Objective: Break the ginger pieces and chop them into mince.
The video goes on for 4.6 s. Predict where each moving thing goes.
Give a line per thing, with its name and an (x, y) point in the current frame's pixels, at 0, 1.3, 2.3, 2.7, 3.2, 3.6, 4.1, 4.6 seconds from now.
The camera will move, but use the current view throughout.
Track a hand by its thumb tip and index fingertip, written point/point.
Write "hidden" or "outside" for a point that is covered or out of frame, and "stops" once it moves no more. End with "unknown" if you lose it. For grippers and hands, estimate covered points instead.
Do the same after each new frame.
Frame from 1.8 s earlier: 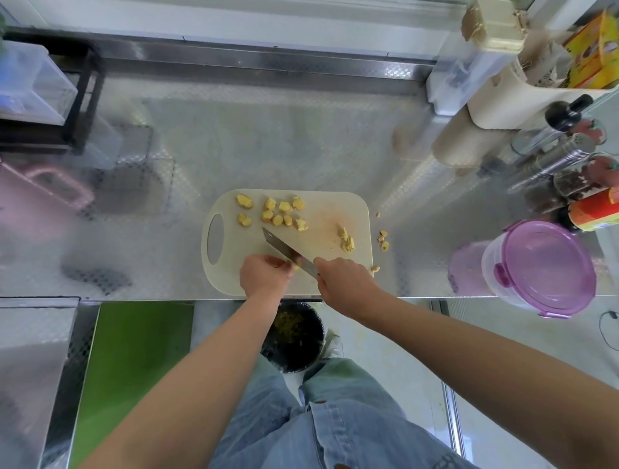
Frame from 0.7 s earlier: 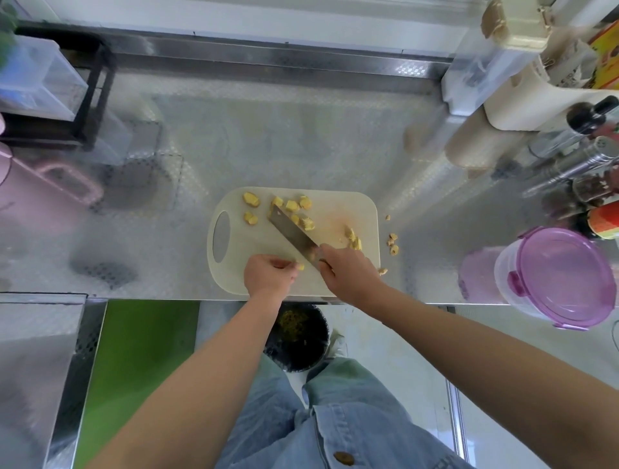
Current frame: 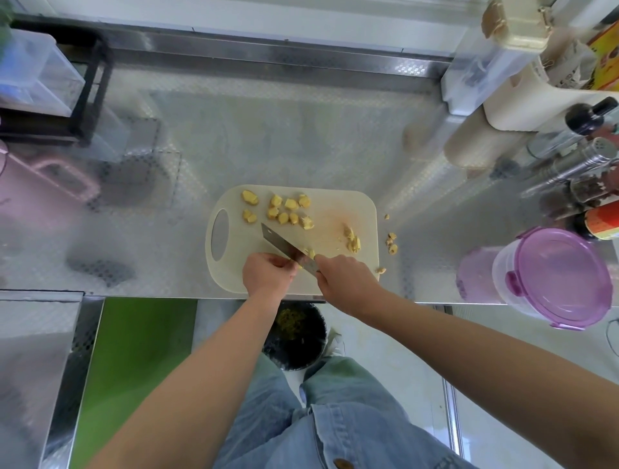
cleaver with black handle: (298, 256) (294, 250) (293, 253) (292, 252) (295, 252) (321, 249) (359, 248) (349, 254)
peeled ginger piece: (295, 266) (294, 268) (294, 268) (295, 267) (296, 267) (310, 259) (327, 248) hidden
left hand: (296, 261)/(296, 269) (292, 269)/(295, 275) (292, 267)/(296, 274) (292, 266)/(296, 276) (292, 264)/(295, 274) (292, 265)/(295, 274) (315, 248)/(324, 249) (307, 252)/(321, 240)
right hand: (320, 267)/(323, 270) (317, 265)/(321, 269) (315, 265)/(314, 267) (314, 265)/(313, 266) (317, 264)/(318, 266) (338, 265)/(343, 273) (365, 260)/(370, 270) (349, 260)/(351, 266)

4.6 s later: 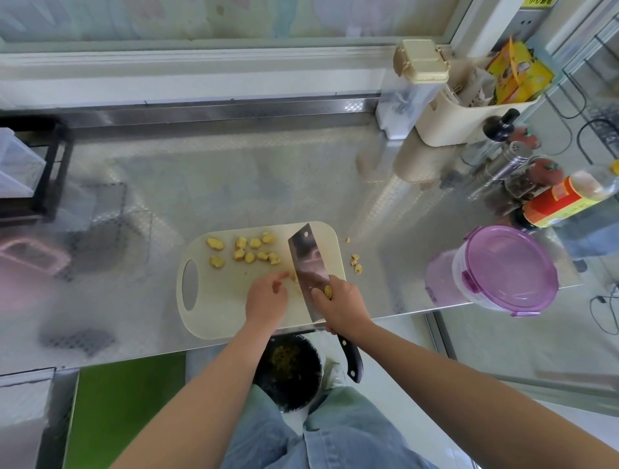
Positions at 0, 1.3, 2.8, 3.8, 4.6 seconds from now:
cleaver with black handle: (315, 281) (312, 283) (323, 272) (310, 253) (310, 252)
left hand: (277, 286)/(289, 272) (268, 294)/(276, 279) (267, 294)/(278, 280) (267, 255)/(267, 245) (272, 264)/(273, 258)
right hand: (316, 287)/(320, 292) (315, 292)/(320, 298) (326, 283)/(329, 291) (315, 263)/(319, 271) (316, 264)/(322, 270)

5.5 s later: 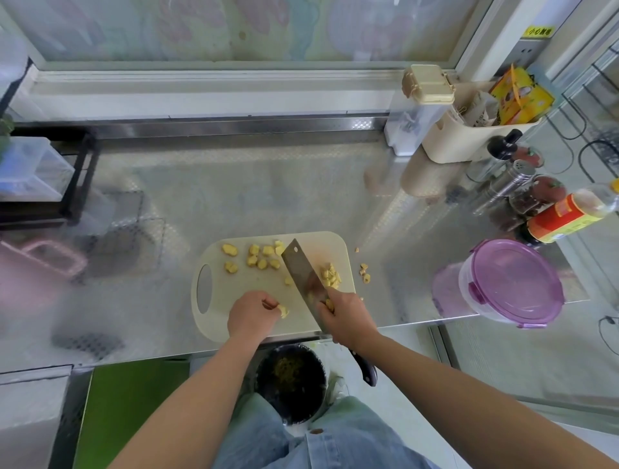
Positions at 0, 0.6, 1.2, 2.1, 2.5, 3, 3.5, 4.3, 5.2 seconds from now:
cleaver with black handle: (311, 289) (291, 304) (286, 303) (283, 301) (280, 300) (277, 301) (281, 299) (281, 301) (274, 300)
left hand: (283, 306)/(279, 305) (273, 307)/(273, 308) (276, 306)/(274, 310) (276, 307)/(273, 309) (275, 308)/(273, 311) (275, 309)/(273, 310) (273, 308)/(273, 310) (274, 309)/(275, 313) (274, 309)/(273, 316)
right hand: (320, 299)/(328, 309) (308, 313)/(316, 320) (304, 311)/(310, 318) (301, 310)/(310, 317) (298, 308)/(302, 314) stops

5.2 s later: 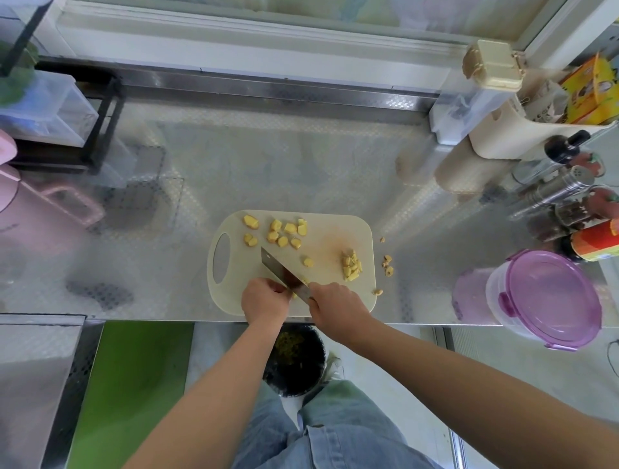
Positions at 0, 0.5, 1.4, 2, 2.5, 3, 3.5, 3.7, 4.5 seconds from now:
cleaver with black handle: (292, 280) (290, 273) (295, 281) (284, 275) (297, 272) (345, 286) (369, 275) (377, 272) (353, 250)
left hand: (290, 289)/(289, 297) (289, 290)/(290, 296) (290, 289)/(289, 298) (291, 287)/(288, 302) (283, 293)/(288, 302) (281, 285)/(282, 287) (294, 276)/(297, 274) (308, 254)/(314, 249) (290, 239)/(292, 238)
right hand: (312, 293)/(315, 298) (303, 286)/(309, 292) (309, 295)/(317, 302) (302, 287)/(303, 290) (307, 286)/(320, 297) (355, 299)/(362, 308) (369, 281)/(371, 290) (377, 277)/(381, 286) (353, 254)/(354, 262)

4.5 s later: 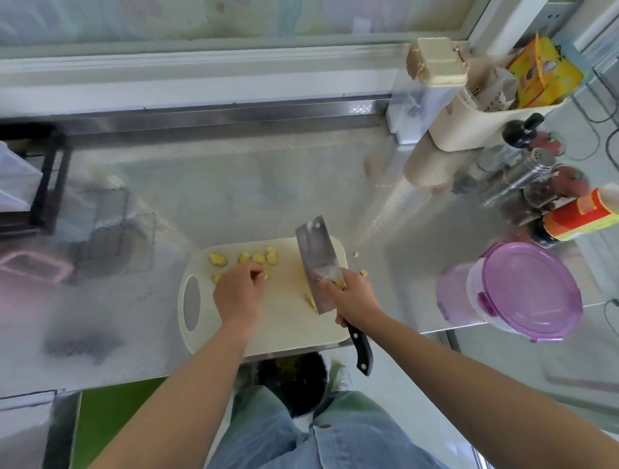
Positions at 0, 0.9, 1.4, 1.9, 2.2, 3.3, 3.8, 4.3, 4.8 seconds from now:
cleaver with black handle: (324, 274) (314, 268) (317, 272) (313, 271) (316, 275) (285, 314) (326, 292) (323, 300) (292, 313)
peeled ginger piece: (264, 275) (264, 272) (270, 274) hidden hidden (270, 324) (279, 321) stops
left hand: (259, 271)/(262, 270) (264, 273)/(260, 271) (267, 268)/(266, 266) (266, 266)/(265, 265) (268, 267)/(266, 264) (270, 323)/(265, 326) (280, 319)/(274, 317) (279, 316)/(271, 322) (280, 317)/(278, 322)
right hand: (324, 279)/(326, 286) (314, 275)/(319, 285) (319, 278)/(325, 289) (316, 279)/(322, 288) (319, 282)/(327, 292) (301, 324)/(312, 328) (329, 302)/(330, 306) (332, 312)/(336, 321) (309, 323)/(320, 332)

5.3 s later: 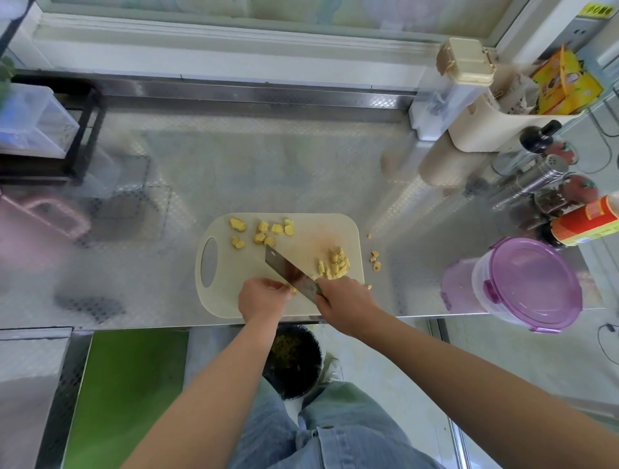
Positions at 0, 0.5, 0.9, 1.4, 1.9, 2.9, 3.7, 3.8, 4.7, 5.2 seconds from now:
cleaver with black handle: (300, 280) (291, 278) (296, 278) (291, 279) (288, 268) (285, 275) (308, 266) (312, 265) (328, 276) (338, 272)
left hand: (290, 286)/(289, 290) (286, 290)/(288, 297) (287, 292)/(286, 302) (286, 289)/(286, 299) (285, 290)/(288, 291) (285, 289)/(288, 294) (297, 279)/(299, 278) (299, 276)/(301, 276) (282, 303)/(271, 289) (282, 286)/(279, 286)
right hand: (318, 290)/(323, 295) (313, 289)/(315, 294) (315, 288)/(322, 294) (313, 289)/(317, 294) (305, 280)/(310, 287) (308, 286)/(309, 290) (322, 281)/(329, 287) (325, 279)/(334, 288) (334, 288)/(341, 300) (340, 285)/(338, 293)

